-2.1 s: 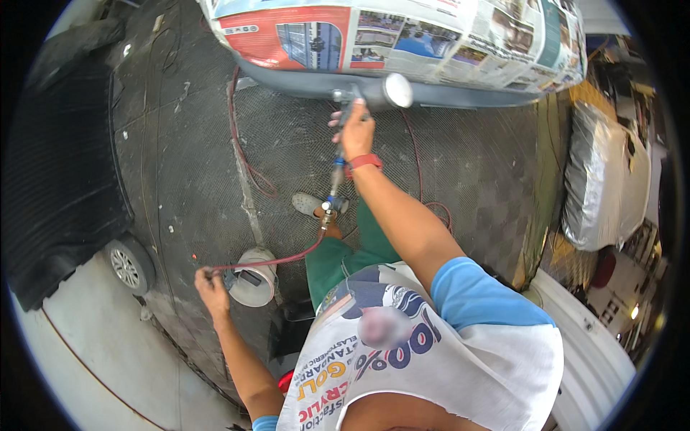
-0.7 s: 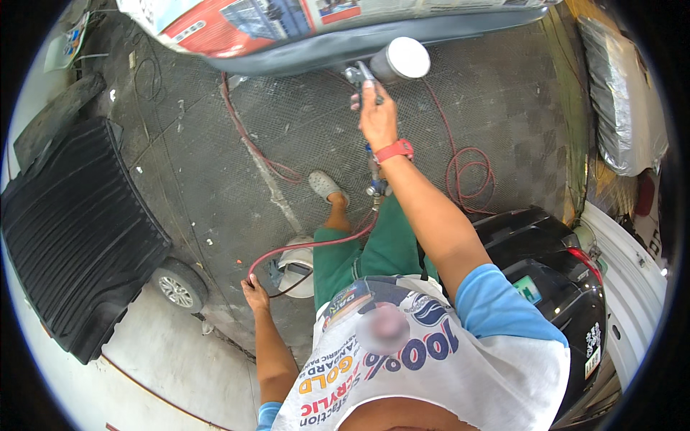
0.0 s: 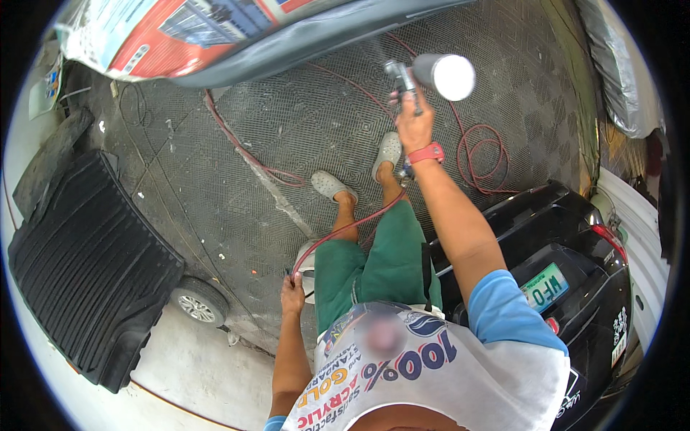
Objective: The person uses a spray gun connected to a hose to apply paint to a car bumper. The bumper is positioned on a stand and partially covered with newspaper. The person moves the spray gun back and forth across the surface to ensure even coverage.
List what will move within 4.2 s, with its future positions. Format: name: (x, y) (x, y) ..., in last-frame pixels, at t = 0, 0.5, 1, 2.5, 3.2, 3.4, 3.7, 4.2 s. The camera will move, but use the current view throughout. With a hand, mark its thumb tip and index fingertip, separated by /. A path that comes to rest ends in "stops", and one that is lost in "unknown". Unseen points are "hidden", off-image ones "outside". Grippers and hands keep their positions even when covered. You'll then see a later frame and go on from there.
metal paint spray gun with cup: (410, 78) (489, 62) (311, 110) (453, 46) (390, 57) (343, 72) (375, 58) (472, 30)
red air hose: (340, 230) (348, 195) (294, 238) (337, 129) (331, 145) (325, 151) (334, 151) (357, 126)
left hand: (296, 273)/(294, 280) (306, 256)/(305, 267) (255, 277)/(258, 285) (282, 132)/(270, 132) (285, 133)/(275, 133) (281, 135)/(270, 134) (291, 134)/(280, 133) (305, 129)/(294, 128)
right hand: (404, 93)/(406, 73) (488, 64)/(474, 59) (306, 126)/(308, 104) (459, 50)/(442, 42) (394, 62)/(382, 57) (345, 80)/(337, 67) (380, 63)/(368, 62) (478, 29)/(465, 27)

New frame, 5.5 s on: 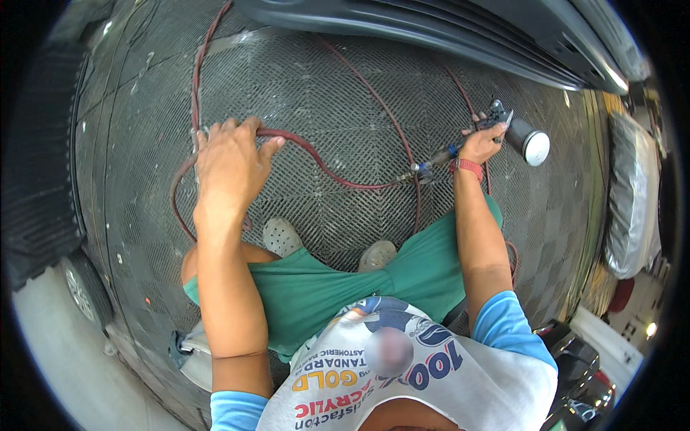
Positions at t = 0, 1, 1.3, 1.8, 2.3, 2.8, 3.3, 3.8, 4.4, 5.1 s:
metal paint spray gun with cup: (502, 120) (305, 63) (354, 89) (296, 47) (300, 37) (345, 36) (298, 32) (352, 47) (454, 45) (410, 40)
red air hose: (329, 172) (209, 220) (208, 227) (203, 203) (206, 197) (211, 200) (218, 201) (241, 235) (284, 206) (245, 239)
left hand: (274, 142)/(255, 128) (177, 147)/(157, 154) (178, 129)/(160, 136) (163, 134)/(148, 139) (168, 122)/(151, 127) (160, 122)/(144, 129) (160, 137)/(144, 144) (155, 179)/(141, 190) (191, 177)/(175, 184) (135, 189)/(133, 203)
right hand: (505, 123)/(494, 114) (297, 72)/(306, 56) (349, 98)/(343, 92) (295, 58)/(291, 57) (296, 51)/(294, 47) (328, 51)/(343, 32) (292, 53)/(304, 23) (353, 72)/(353, 41) (465, 64)/(430, 48) (425, 42)/(392, 39)

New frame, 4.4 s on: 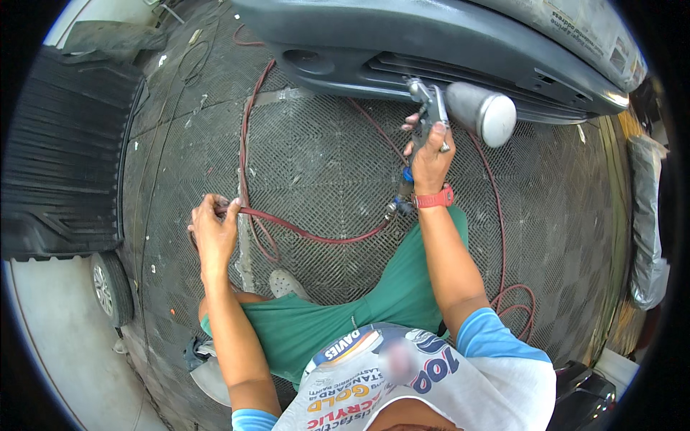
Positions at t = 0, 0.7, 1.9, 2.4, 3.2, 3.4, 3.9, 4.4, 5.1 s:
metal paint spray gun with cup: (436, 105) (408, 103) (406, 118) (255, 93) (223, 56) (272, 59) (279, 49) (303, 24) outside
red air hose: (307, 236) (274, 263) (270, 210) (242, 203) (258, 202) (265, 203) (272, 208) (278, 212) (284, 209)
left hand: (237, 204)/(224, 207) (190, 206)/(186, 216) (216, 159)/(208, 164) (196, 153)/(188, 157) (205, 153)/(198, 158) (219, 149)/(213, 152) (226, 146)/(221, 149) (233, 148)/(230, 151) (231, 148)/(231, 153)
right hand: (441, 120)/(420, 109) (419, 104)/(396, 103) (402, 130)/(397, 118) (249, 107)/(262, 97) (213, 67)/(234, 66) (264, 70)/(280, 72) (271, 61)/(287, 65) (297, 20)/(312, 36) outside

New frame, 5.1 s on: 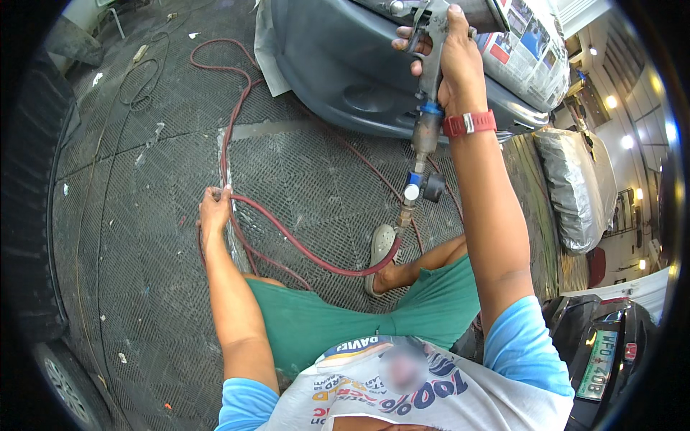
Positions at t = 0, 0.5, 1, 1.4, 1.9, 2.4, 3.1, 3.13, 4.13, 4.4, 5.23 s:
metal paint spray gun with cup: (433, 19) (432, 150) (384, 146) (370, 137) (386, 142) (422, 158) (465, 163) (464, 163) (283, 111) (261, 33) outside
red air hose: (302, 250) (282, 235) (238, 215) (239, 222) (246, 211) (264, 220) (277, 213) (276, 213) (186, 227) (172, 254) (43, 209)
left hand: (229, 186)/(221, 192) (220, 187)/(202, 191) (176, 200)/(156, 214) (178, 199)/(156, 213) (189, 199)/(167, 209) (195, 196)/(173, 204) (205, 194)/(183, 199) (206, 194)/(184, 198) (122, 247)/(112, 265) (89, 274)/(85, 291) unknown
right hand: (460, 8)/(420, 16) (429, 160)/(423, 145) (376, 149)/(382, 139) (361, 143)/(375, 132) (377, 148)/(388, 135) (417, 169)/(407, 154) (469, 171)/(457, 156) (467, 171)/(455, 155) (276, 119)/(288, 101) (249, 36)/(267, 43) outside

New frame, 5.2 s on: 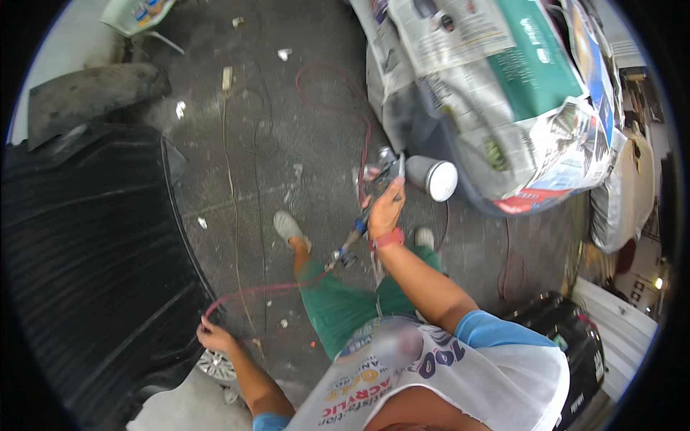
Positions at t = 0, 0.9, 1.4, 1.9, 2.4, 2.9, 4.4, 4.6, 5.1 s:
metal paint spray gun with cup: (397, 169) (397, 232) (424, 224) (403, 188) (410, 201) (418, 213) (421, 201) (435, 231) (416, 193)
red air hose: (264, 289) (260, 201) (323, 180) (308, 158) (321, 171) (321, 177) (324, 188) (333, 194) (323, 189)
left hand: (201, 318)/(201, 327) (220, 170)/(207, 171) (303, 151)/(289, 145) (295, 121)/(280, 119) (320, 137)/(306, 135) (322, 131)/(308, 126) (328, 139)/(313, 138) (334, 147)/(320, 146) (329, 138)/(315, 139)
right hand: (402, 176)/(380, 169) (397, 232)/(394, 222) (425, 230)/(422, 219) (403, 194)/(402, 183) (409, 206)/(404, 194) (418, 217)/(414, 208) (419, 207)/(419, 196) (435, 237)/(433, 225) (413, 199)/(416, 188)

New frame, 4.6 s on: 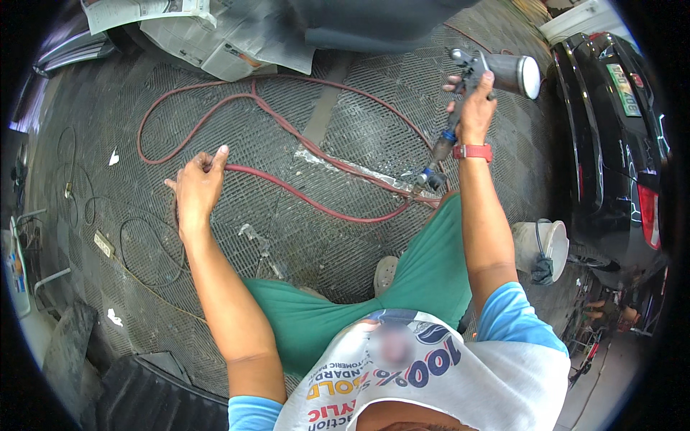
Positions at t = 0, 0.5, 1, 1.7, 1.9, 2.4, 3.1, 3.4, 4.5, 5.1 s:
metal paint spray gun with cup: (475, 69) (402, 38) (432, 35) (379, 9) outside (513, 60) (488, 12) (533, 44) (544, 9) outside
red air hose: (307, 200) (288, 213) (302, 210) (283, 213) (279, 217) (310, 203) (301, 209) (309, 201) (309, 199) (278, 207)
left hand: (226, 147)/(214, 172) (205, 146)/(199, 174) (219, 148)/(207, 173) (192, 148)/(188, 172) (188, 150)/(184, 175) (219, 146)/(210, 168) (202, 148)/(196, 172) (212, 146)/(205, 168) (205, 144)/(202, 169) (164, 168)/(166, 190)
right hand: (489, 71)/(461, 70) (415, 42)/(390, 42) (442, 37)/(417, 34) (391, 11)/(369, 10) outside (525, 61)/(495, 55) (509, 18)/(471, 16) (549, 49)/(513, 40) (562, 12)/(521, 5) unknown

